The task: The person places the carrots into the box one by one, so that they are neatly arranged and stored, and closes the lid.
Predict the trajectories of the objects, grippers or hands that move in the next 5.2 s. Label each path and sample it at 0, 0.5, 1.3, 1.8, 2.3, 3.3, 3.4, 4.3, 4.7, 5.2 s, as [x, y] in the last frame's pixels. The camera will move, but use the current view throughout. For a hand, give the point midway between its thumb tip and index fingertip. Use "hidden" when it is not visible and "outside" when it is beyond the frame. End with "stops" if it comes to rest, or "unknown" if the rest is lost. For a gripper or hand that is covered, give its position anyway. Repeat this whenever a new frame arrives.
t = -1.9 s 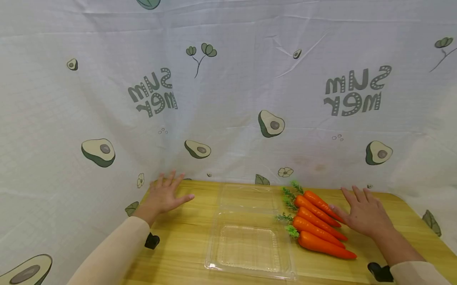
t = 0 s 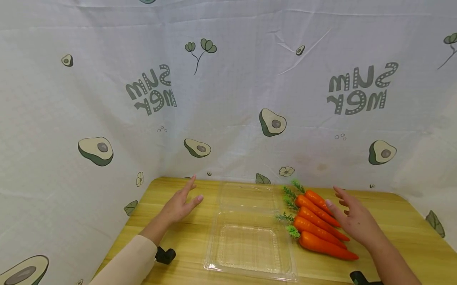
orange carrot with green top: [324, 246] [324, 246] [324, 246] [324, 246] [324, 246] [324, 252] [324, 252] [326, 230] [314, 224] [290, 228]
left hand: [207, 186] [209, 189] [213, 194] [223, 201] [231, 206] stops
right hand: [340, 196] [338, 199] [328, 215] [323, 233] [321, 239] [317, 248] [318, 248] [326, 223] [313, 220] [293, 228]

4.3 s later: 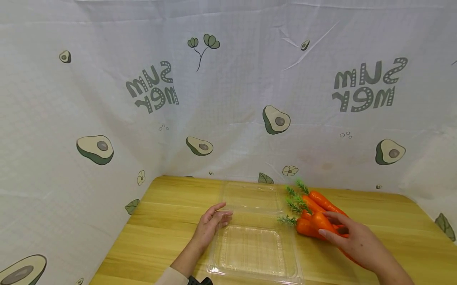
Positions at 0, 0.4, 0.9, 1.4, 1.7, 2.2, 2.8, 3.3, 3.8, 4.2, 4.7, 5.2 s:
orange carrot with green top: [331, 231] [319, 225] [294, 229] [271, 243] [260, 252] [257, 262] stops
right hand: [331, 224] [318, 221] [297, 228] [275, 244] [265, 256] [261, 266] [260, 268] [267, 254] [286, 234] [301, 225] [320, 218] [327, 219]

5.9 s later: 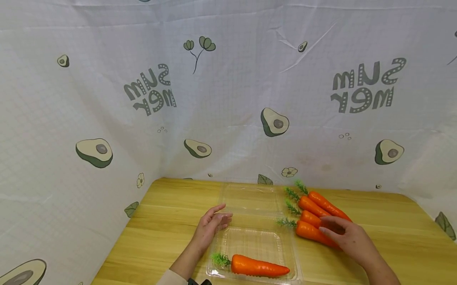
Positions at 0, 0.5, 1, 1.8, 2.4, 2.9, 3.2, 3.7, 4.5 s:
orange carrot with green top: [318, 235] [319, 235] [319, 236] [332, 224] [323, 222] [314, 220] [307, 222] [293, 228] [271, 242]
right hand: [328, 225] [324, 236] [325, 238] [342, 225] [333, 222] [324, 224] [316, 227] [303, 232] [280, 248]

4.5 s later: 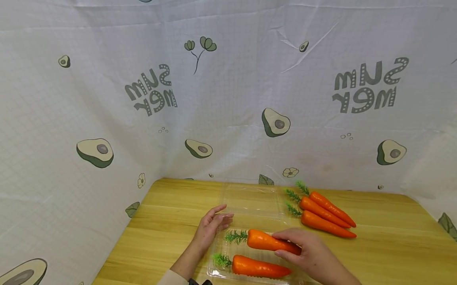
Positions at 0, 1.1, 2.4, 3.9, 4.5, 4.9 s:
orange carrot with green top: [272, 243] [262, 253] stops
orange carrot with green top: [326, 225] [326, 225] [326, 225] [323, 223] [325, 215] [321, 212]
right hand: [281, 249] [271, 260] [291, 236] [332, 229] [338, 223] [338, 219]

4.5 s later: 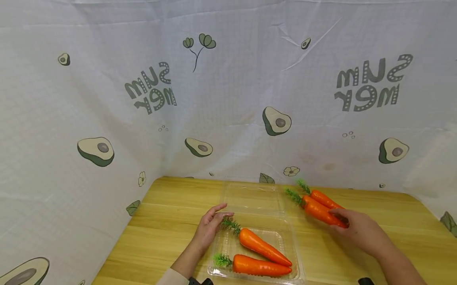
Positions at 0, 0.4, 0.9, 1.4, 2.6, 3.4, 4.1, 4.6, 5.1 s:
orange carrot with green top: [326, 215] [323, 210] [308, 209] [296, 208] [268, 214] [257, 229] [256, 237] stops
right hand: [339, 223] [339, 219] [323, 218] [309, 216] [280, 221] [267, 237] [266, 245] stops

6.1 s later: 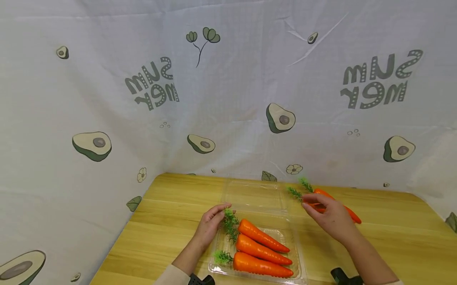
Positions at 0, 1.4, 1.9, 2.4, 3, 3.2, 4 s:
orange carrot with green top: [321, 208] [321, 209] [320, 210] [320, 207] [318, 202] [317, 201] [303, 202]
right hand: [311, 204] [338, 212] [334, 214] [334, 211] [334, 207] [332, 207] [318, 212]

